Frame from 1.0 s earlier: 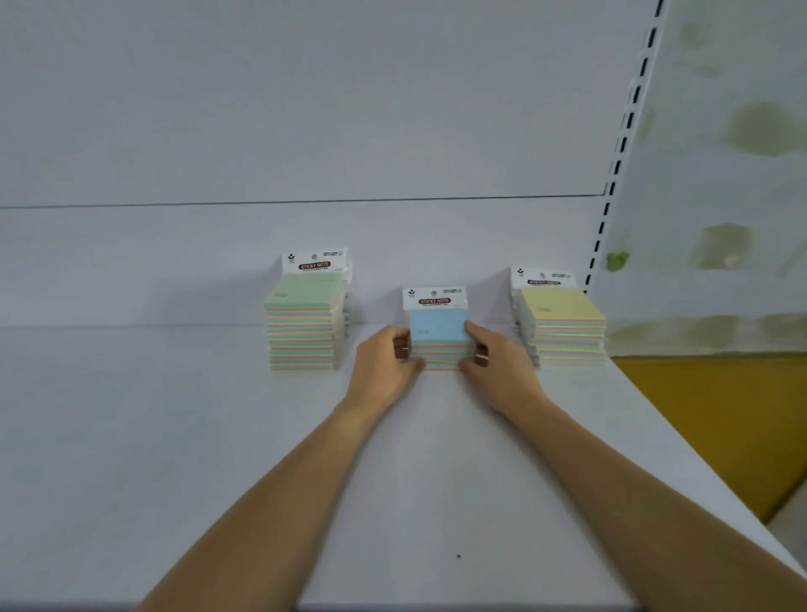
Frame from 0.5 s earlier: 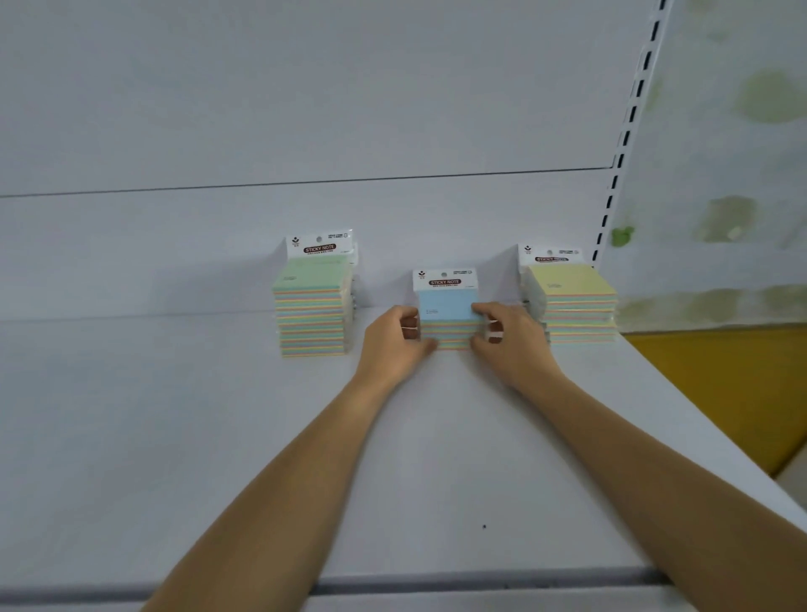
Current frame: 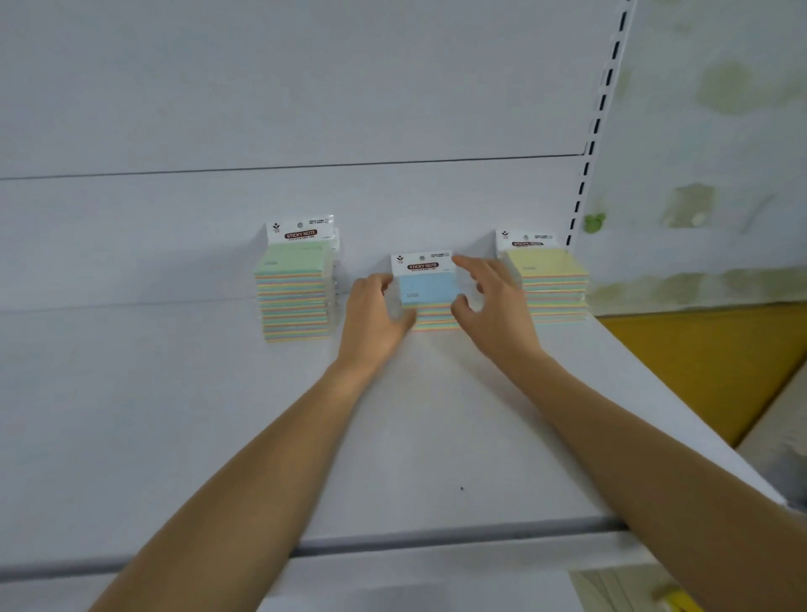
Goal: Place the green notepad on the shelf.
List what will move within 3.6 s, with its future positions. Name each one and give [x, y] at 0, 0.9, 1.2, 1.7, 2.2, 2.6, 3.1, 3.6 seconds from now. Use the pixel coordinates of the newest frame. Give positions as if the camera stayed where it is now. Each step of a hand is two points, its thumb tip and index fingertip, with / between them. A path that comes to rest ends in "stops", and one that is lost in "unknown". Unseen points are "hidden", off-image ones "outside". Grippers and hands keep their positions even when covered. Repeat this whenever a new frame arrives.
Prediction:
left hand: [411, 309]/[388, 277] [542, 311]/[516, 295] [534, 322]/[515, 298] [530, 316]/[511, 293] [536, 296]/[519, 287] [538, 281]/[518, 273] [536, 281]/[509, 265] [532, 314]/[517, 292]
right hand: [461, 296]/[454, 255] [565, 306]/[577, 256] [567, 319]/[576, 275] [581, 314]/[579, 281] [589, 293]/[585, 270] [591, 277]/[591, 259] [576, 294]/[587, 254] [574, 312]/[569, 282]

